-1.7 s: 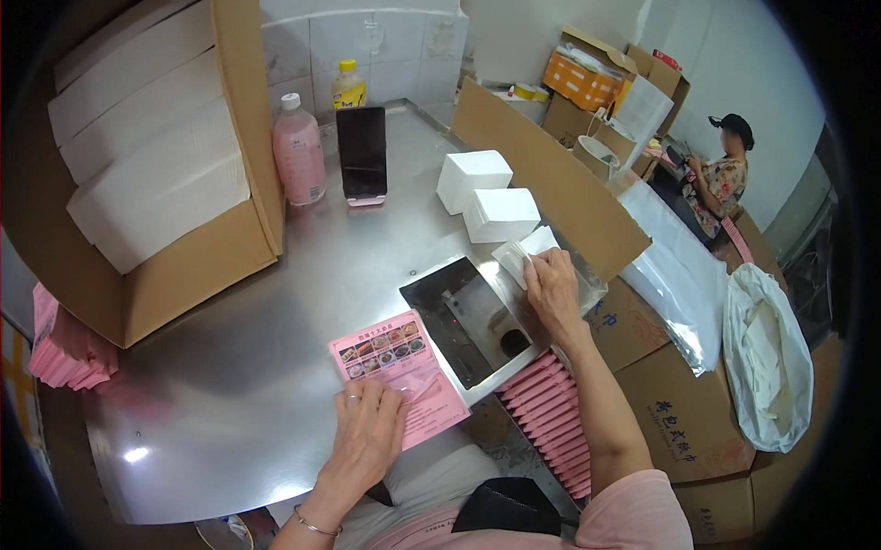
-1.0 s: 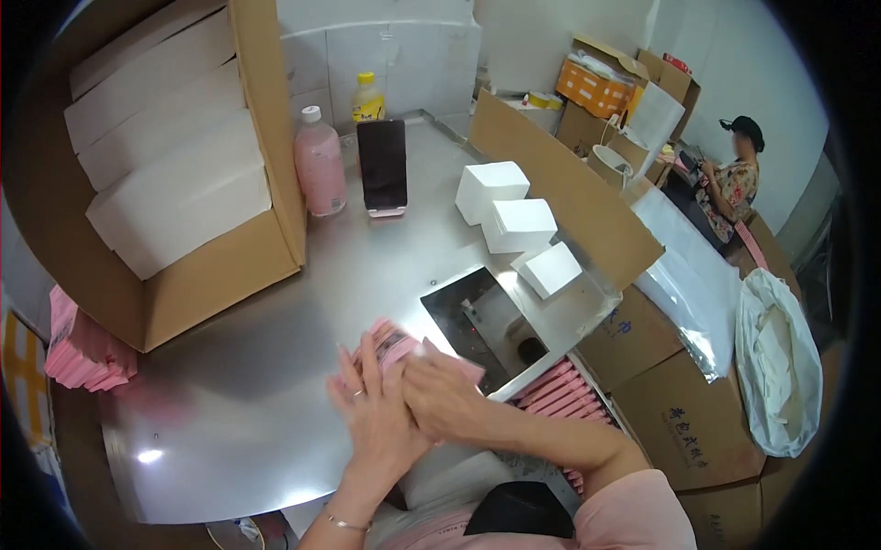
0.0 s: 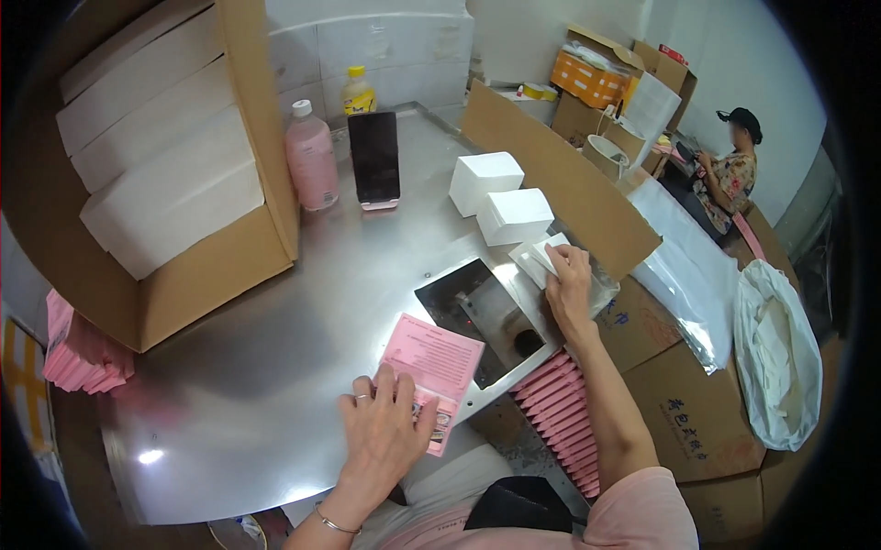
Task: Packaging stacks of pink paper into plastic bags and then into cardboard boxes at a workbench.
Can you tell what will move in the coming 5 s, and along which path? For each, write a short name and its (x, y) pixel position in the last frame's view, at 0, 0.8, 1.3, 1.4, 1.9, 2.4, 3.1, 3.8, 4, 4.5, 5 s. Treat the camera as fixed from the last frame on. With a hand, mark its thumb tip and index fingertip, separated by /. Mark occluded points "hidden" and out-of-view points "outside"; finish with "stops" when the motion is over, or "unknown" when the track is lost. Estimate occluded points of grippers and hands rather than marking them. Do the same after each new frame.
stack of pink printed pouches: hidden hidden (66, 312) (69, 311) (239, 429) (267, 421) (247, 388) (253, 394) stops
left hand: (428, 411)/(406, 383) (280, 442)/(273, 420) (87, 312)/(62, 296) (93, 324)/(62, 300) (271, 450)/(187, 392) (235, 388)/(233, 390) (204, 372)/(210, 368) (226, 535)/(212, 541) (205, 547)/outside (254, 412)/(247, 400) (399, 409)/(392, 402)
right hand: (550, 272)/(548, 248) (473, 335)/(469, 329) (423, 386)/(415, 379) (423, 386)/(415, 380) (403, 401)/(392, 391) (302, 431)/(290, 408) (327, 509)/(329, 507) (330, 543)/(319, 543) (409, 479)/(390, 473) (533, 276)/(540, 271) (544, 270)/(543, 264)

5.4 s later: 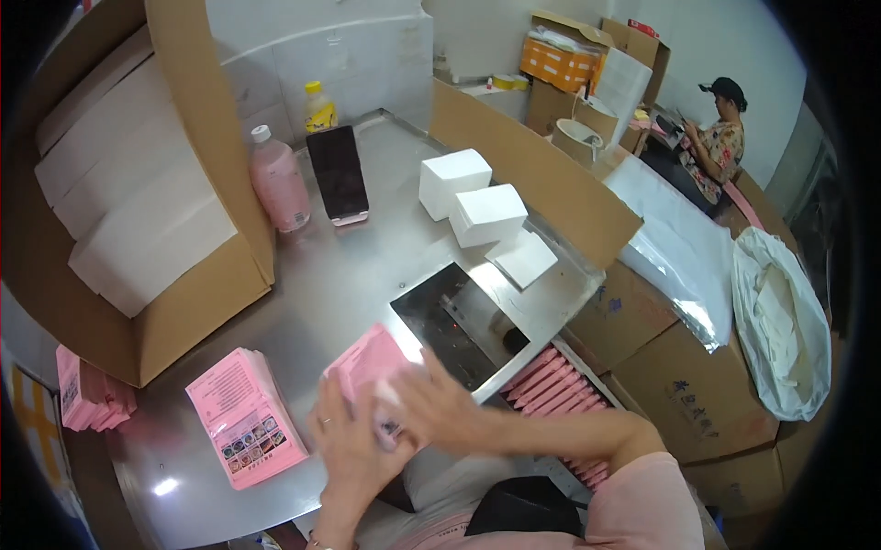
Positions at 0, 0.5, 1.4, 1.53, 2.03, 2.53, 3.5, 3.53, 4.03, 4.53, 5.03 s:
pink printed pouch: (374, 382) (389, 387) (388, 388) (389, 383) (391, 384) (390, 384) (385, 376) (381, 368) (451, 342) (451, 342) hidden
short stack of white tissues: (523, 257) (523, 257) (542, 224) (527, 166) (494, 200) (547, 211) hidden hidden hidden hidden hidden
tall stack of white tissues: (487, 214) (487, 214) (487, 214) (487, 214) (487, 214) (487, 214) (487, 214) (487, 214) (487, 214) (509, 249) (507, 251)
left hand: (412, 435)/(372, 376) (412, 422)/(384, 387) (411, 417)/(372, 393) (413, 411)/(377, 390) (414, 415)/(379, 390) (410, 414)/(378, 391) (417, 426)/(385, 368) (417, 422)/(384, 364) (323, 449)/(296, 416) (232, 439)/(206, 413) (366, 419)/(365, 414)
right hand: (398, 421)/(385, 404) (524, 282)/(531, 276) (552, 229)/(551, 222) (513, 193)/(514, 186) (476, 214)/(488, 217) (542, 206)/(547, 203) (405, 388)/(397, 376) (399, 381)/(392, 370) (462, 280)/(464, 261) (495, 268)/(506, 239) (507, 247)/(514, 257)

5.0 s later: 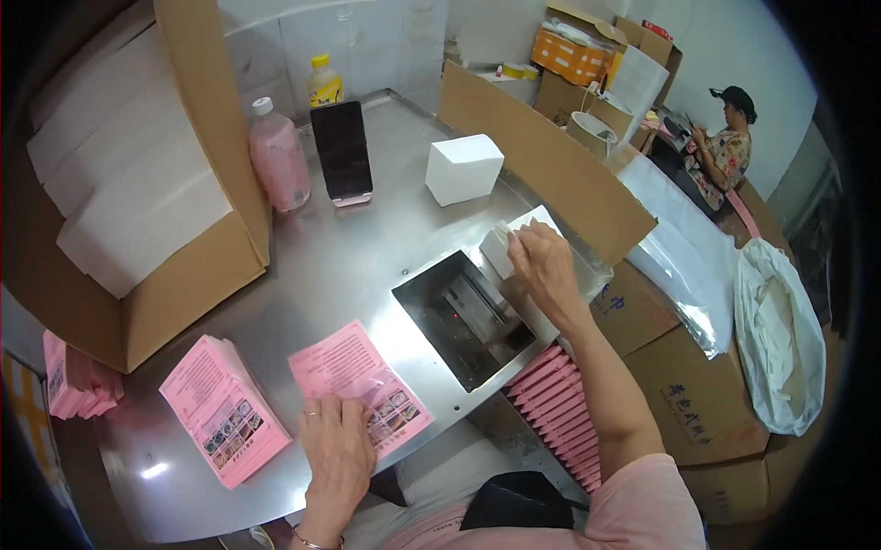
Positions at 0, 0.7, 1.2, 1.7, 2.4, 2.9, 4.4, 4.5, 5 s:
pink printed pouch: (361, 389) (397, 385) (388, 371) (412, 391) (484, 316) hidden hidden hidden hidden
pink printed pouch: hidden hidden hidden hidden hidden (412, 371) (399, 375) (403, 376) (479, 314)
small bundle of white tissues: hidden (401, 424) (381, 379) hidden hidden hidden hidden hidden hidden
left hand: (361, 414)/(360, 409) (402, 436)/(380, 385) (407, 413)/(376, 378) (409, 430)/(396, 388) (223, 444)/(209, 426) (419, 420)/(411, 389) (405, 427)/(378, 370) (413, 426)/(394, 365) (235, 447)/(225, 436)
right hand: (516, 238)/(521, 249) (416, 431)/(394, 415) (505, 248)/(515, 235) (471, 338)/(455, 315) (498, 271)/(502, 257) (476, 324)/(460, 301) (421, 420)/(397, 404) (405, 391)/(392, 370) (487, 287)/(493, 271)

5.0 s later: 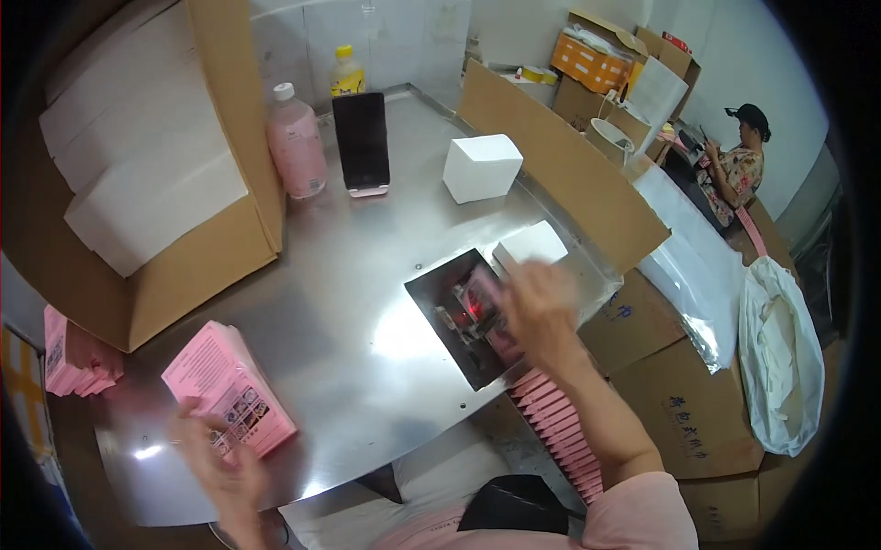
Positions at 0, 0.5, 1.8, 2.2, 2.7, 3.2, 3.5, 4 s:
pink printed pouch: hidden (417, 375) (399, 369) (416, 373) (401, 376) (463, 313) (503, 308) hidden
left hand: (239, 430)/(230, 419) (411, 408)/(411, 393) (425, 400)/(388, 365) (425, 399)/(392, 367) (418, 425)/(393, 360) (397, 339)/(353, 265) (388, 183)/(316, 148) (387, 134)/(331, 110)
right hand: (506, 287)/(513, 271) (528, 261)/(532, 250) (520, 264)/(525, 261) (525, 265)/(526, 258) (415, 411)/(399, 385) (467, 334)/(467, 327) (445, 365)/(437, 345) (449, 369)/(440, 348)

